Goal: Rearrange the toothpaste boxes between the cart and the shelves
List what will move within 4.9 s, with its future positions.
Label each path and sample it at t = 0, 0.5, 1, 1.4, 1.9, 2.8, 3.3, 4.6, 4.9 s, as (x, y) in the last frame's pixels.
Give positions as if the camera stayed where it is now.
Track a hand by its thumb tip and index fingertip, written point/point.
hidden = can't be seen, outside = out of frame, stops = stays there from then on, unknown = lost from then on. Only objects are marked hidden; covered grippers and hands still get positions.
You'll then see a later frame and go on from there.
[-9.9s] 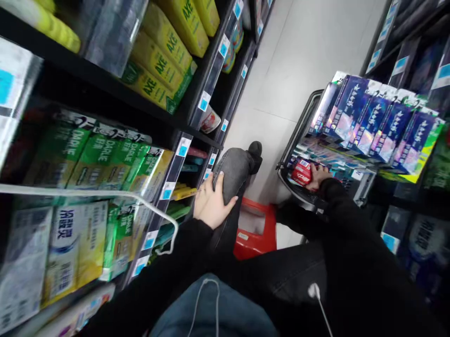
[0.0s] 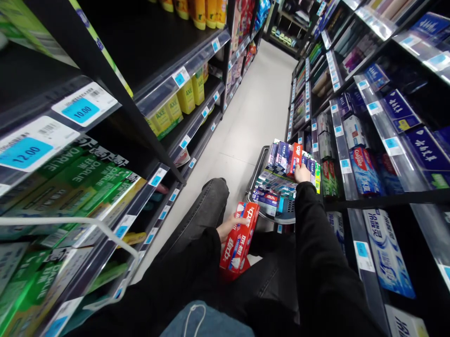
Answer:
red Zhonghua toothpaste box: hidden hidden (245, 235) (246, 228) (319, 180) (308, 164) stops
right hand: (298, 164)/(298, 167) (291, 166)/(301, 168) (298, 169)/(302, 176) (239, 244)/(247, 231) (316, 184)/(324, 178) (308, 167)/(315, 165) (303, 165)/(311, 165) (264, 162)/(269, 153) (272, 157)/(277, 149)

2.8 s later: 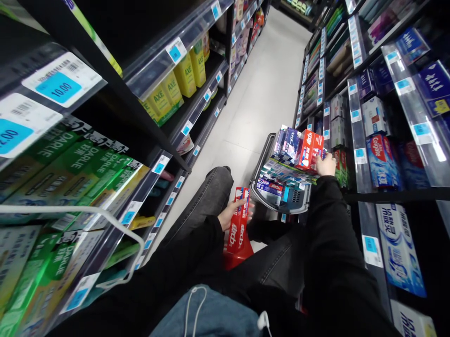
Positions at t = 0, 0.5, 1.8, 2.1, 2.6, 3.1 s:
red Zhonghua toothpaste box: (238, 220) (238, 220) (238, 220) (238, 220) (238, 217) (288, 206)
right hand: (316, 156)/(324, 154) (311, 154)/(320, 154) (269, 150)/(275, 141) (278, 145)/(283, 136) (270, 168)/(271, 160) (287, 218)/(287, 204)

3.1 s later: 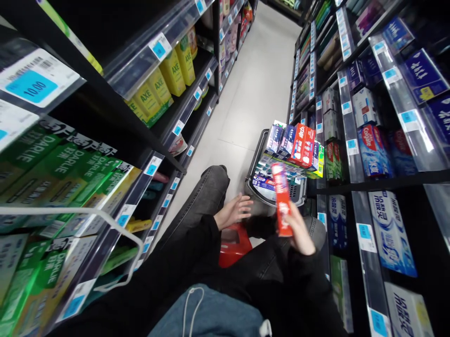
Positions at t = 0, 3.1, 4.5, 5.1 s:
red Zhonghua toothpaste box: (282, 199) (315, 151) stops
green Darlie toothpaste box: hidden (63, 181) (269, 186) (271, 181)
left hand: (242, 193)/(249, 199) (66, 201)/(49, 186) (213, 189)/(197, 175) (214, 189)/(199, 176)
right hand: (281, 212)/(282, 198) (251, 206)/(252, 207) (266, 195)/(268, 191) unknown

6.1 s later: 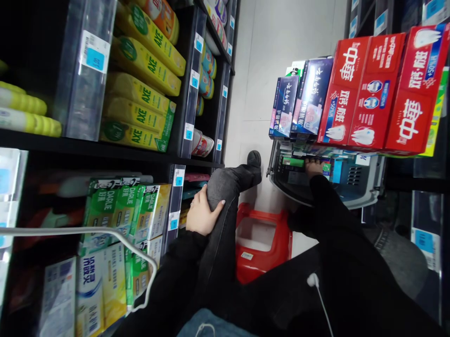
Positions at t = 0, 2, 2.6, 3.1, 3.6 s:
green Darlie toothpaste box: hidden (119, 218) (254, 205) (310, 174) hidden
left hand: (221, 200)/(205, 185) (125, 230)/(109, 219) (270, 215)/(274, 198) (225, 198)/(206, 181) (224, 194)/(206, 180)

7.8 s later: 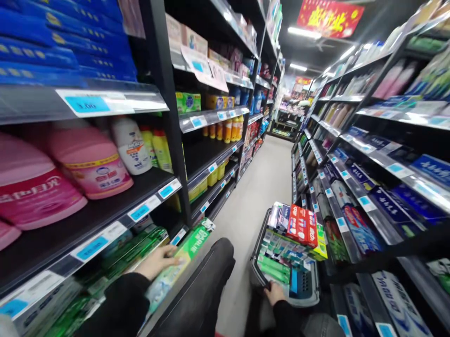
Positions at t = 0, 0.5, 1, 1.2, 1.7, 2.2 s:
green Darlie toothpaste box: (179, 262) (217, 257) (251, 253) (262, 252) (274, 271) (278, 267)
right hand: (261, 293)/(265, 292) (254, 299)/(257, 305) (256, 298)/(260, 309) (264, 284)/(257, 291) (282, 292)/(281, 279) (288, 268)/(284, 264)

